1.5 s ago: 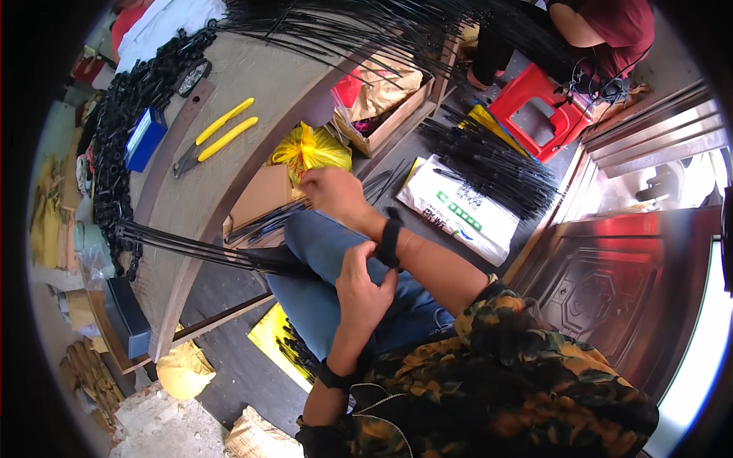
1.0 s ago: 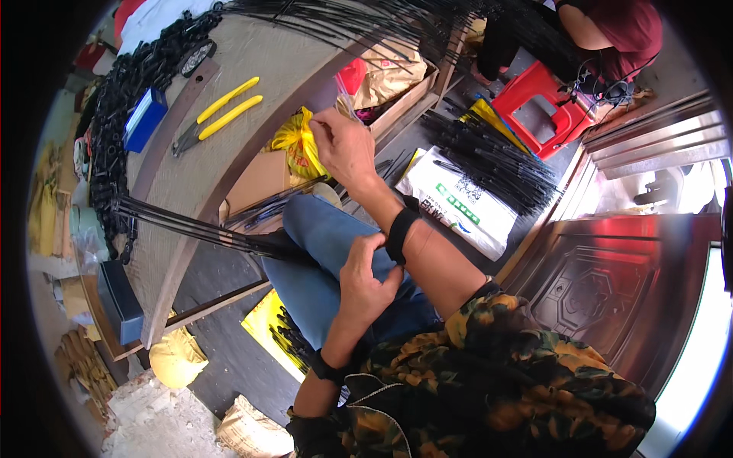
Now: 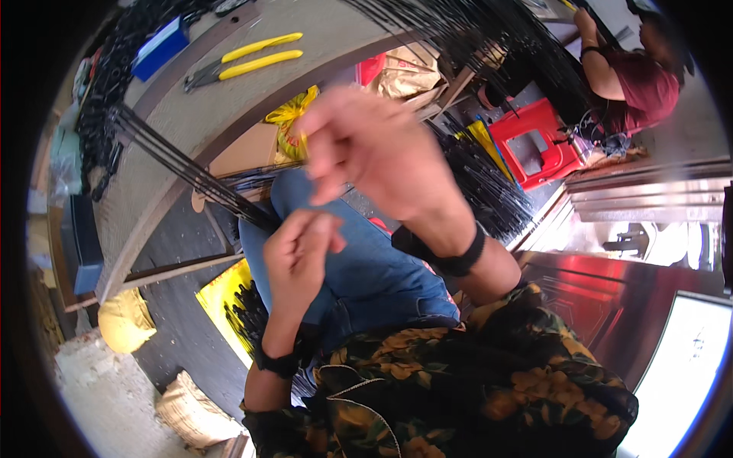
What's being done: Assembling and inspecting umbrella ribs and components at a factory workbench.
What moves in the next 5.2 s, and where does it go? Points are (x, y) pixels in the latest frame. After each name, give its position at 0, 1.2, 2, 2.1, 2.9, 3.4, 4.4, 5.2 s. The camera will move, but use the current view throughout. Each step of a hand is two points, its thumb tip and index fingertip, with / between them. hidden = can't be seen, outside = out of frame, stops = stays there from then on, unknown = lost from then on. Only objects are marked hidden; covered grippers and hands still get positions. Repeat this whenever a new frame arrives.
left hand: (330, 232)/(341, 226) (396, 238)/(395, 227) (407, 292)/(423, 278) (405, 290)/(419, 276) (409, 277)/(407, 255) (292, 258)/(317, 228) (145, 254)/(156, 249) (200, 252)/(192, 250)
right hand: (344, 102)/(306, 125) (299, 257)/(292, 246) (321, 140)/(306, 151) (337, 129)/(322, 139) (332, 134)/(330, 142) (352, 222)/(353, 218) (258, 403)/(244, 381) (255, 362)/(244, 338)

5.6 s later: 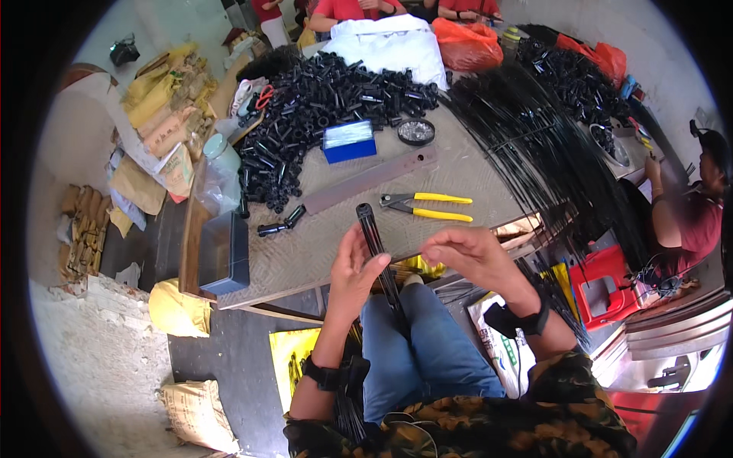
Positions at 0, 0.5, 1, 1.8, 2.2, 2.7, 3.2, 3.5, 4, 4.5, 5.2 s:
assembled black umbrella rib bundle with hub: (381, 261) (380, 324) (342, 361) (303, 393) hidden hidden hidden hidden hidden hidden hidden
thin pale binding strap: hidden hidden hidden hidden hidden (517, 150) (526, 140) (530, 143) (540, 69) hidden hidden
left hand: (382, 255)/(362, 225) (395, 330)/(399, 311) (356, 352)/(355, 348) (297, 376)/(306, 382) (321, 357)/(319, 348) (382, 375)/(384, 361) (377, 353)/(382, 341) (371, 344)/(377, 334) (371, 345)/(379, 337) (369, 349)/(379, 341) (422, 326)/(425, 313)
right hand: (432, 256)/(423, 253) (384, 333)/(377, 300) (358, 369)/(345, 339) (480, 252)/(477, 247) (538, 159)/(543, 162) (514, 175)/(517, 165) (586, 153)/(591, 153) (574, 139)/(575, 135) (536, 50)/(541, 61) (528, 137)/(551, 123) (543, 105)/(547, 107)

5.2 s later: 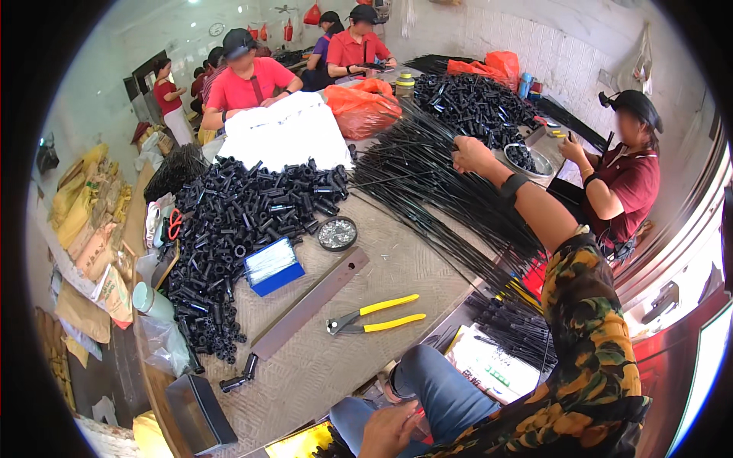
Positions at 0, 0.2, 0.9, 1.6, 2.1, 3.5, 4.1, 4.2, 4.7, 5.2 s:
bunch of loose black umbrella ribs: hidden hidden (443, 156) (380, 65) (335, 146) (323, 450) (312, 422) (315, 417) (303, 424) (315, 427)
left hand: (415, 420)/(412, 407) (425, 422)/(422, 408) (434, 423)/(431, 412) (409, 431)/(408, 418) (416, 407)/(420, 395) outside/(325, 416) (334, 431)/(339, 397) (335, 425)/(339, 390) (305, 420)/(322, 408) (329, 428)/(316, 385)
right hand: (456, 153)/(460, 153) (444, 173)/(454, 170) (427, 144)/(437, 142) (360, 58)/(365, 69) (341, 148)/(346, 139) outside/(372, 448) (358, 430)/(353, 417) (356, 424)/(352, 413) (383, 382)/(379, 370) (369, 388)/(359, 369)

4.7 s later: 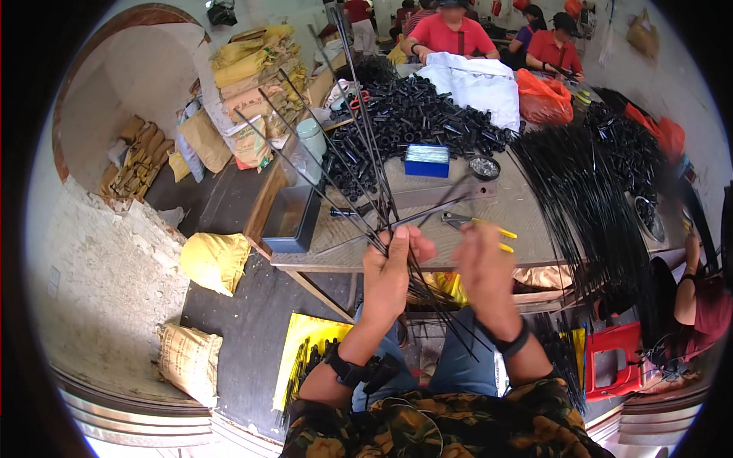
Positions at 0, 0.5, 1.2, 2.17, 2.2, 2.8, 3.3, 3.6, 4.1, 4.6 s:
bunch of loose black umbrella ribs: (392, 235) (404, 233) (391, 222) (408, 223) (409, 223) (489, 238) (502, 202) (441, 229) (461, 211) (410, 241)
left hand: (398, 229)/(413, 235) (419, 227)/(428, 207) (406, 216)/(421, 208) (425, 237)/(433, 201) (424, 236)/(434, 200) (226, 227)/(236, 219) (397, 175)/(372, 110) (460, 224)/(457, 175) (434, 219)/(437, 214) (400, 192)/(408, 167)
right hand: (468, 237)/(471, 228) (456, 238)/(461, 216) (412, 260)/(421, 248) (428, 258)/(423, 258) (427, 259)/(422, 257) (519, 295)/(503, 303) (509, 231)/(488, 238) (473, 298)/(454, 302) (470, 235)/(451, 247) (431, 286)/(418, 286)

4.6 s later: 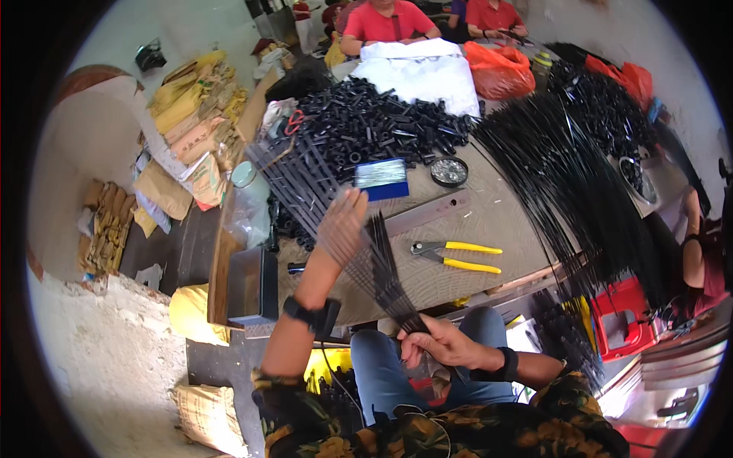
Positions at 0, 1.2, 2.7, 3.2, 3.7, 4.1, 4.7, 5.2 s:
bunch of loose black umbrella ribs: (384, 286) (392, 273) (393, 274) (396, 288) (396, 288) (395, 286) stops
left hand: (361, 226)/(363, 196) (409, 328)/(409, 274) (414, 315)/(402, 264) (419, 332)/(403, 279) (420, 325)/(403, 277) (425, 333)/(402, 276) stops
right hand: (416, 338)/(403, 337) (475, 224)/(483, 215) (382, 180)/(380, 175) (391, 202)/(388, 202) (405, 209)/(402, 211) (403, 209)/(399, 211) (398, 209)/(394, 201) (398, 203)/(397, 203)

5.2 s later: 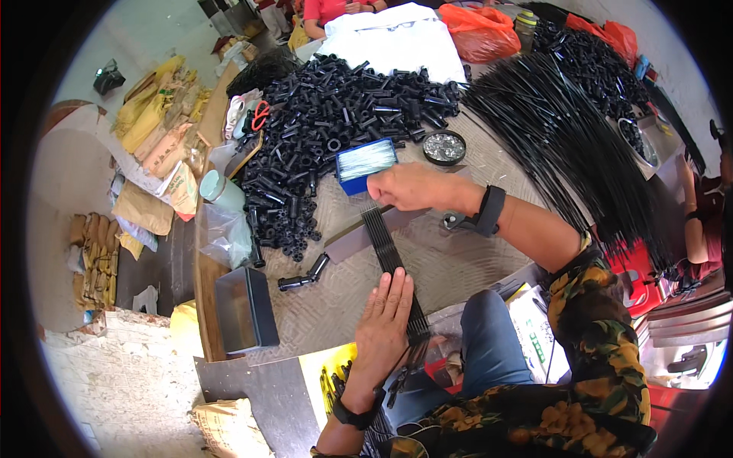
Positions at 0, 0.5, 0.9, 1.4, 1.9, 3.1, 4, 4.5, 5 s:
left hand: (437, 338)/(405, 279) (445, 342)/(409, 289) (439, 344)/(406, 290) (441, 346)/(406, 291) (442, 344)/(407, 291) (440, 346)/(405, 289) (438, 342)/(409, 288) (427, 315)/(409, 273) (429, 314)/(408, 271)
right hand: (385, 194)/(384, 194) (371, 154)/(368, 150) (398, 201)/(391, 200) (395, 204)/(385, 206) (386, 203)/(382, 205) (386, 205)/(379, 206) (380, 196)/(382, 196) (363, 158)/(362, 154) (366, 164)/(364, 155)

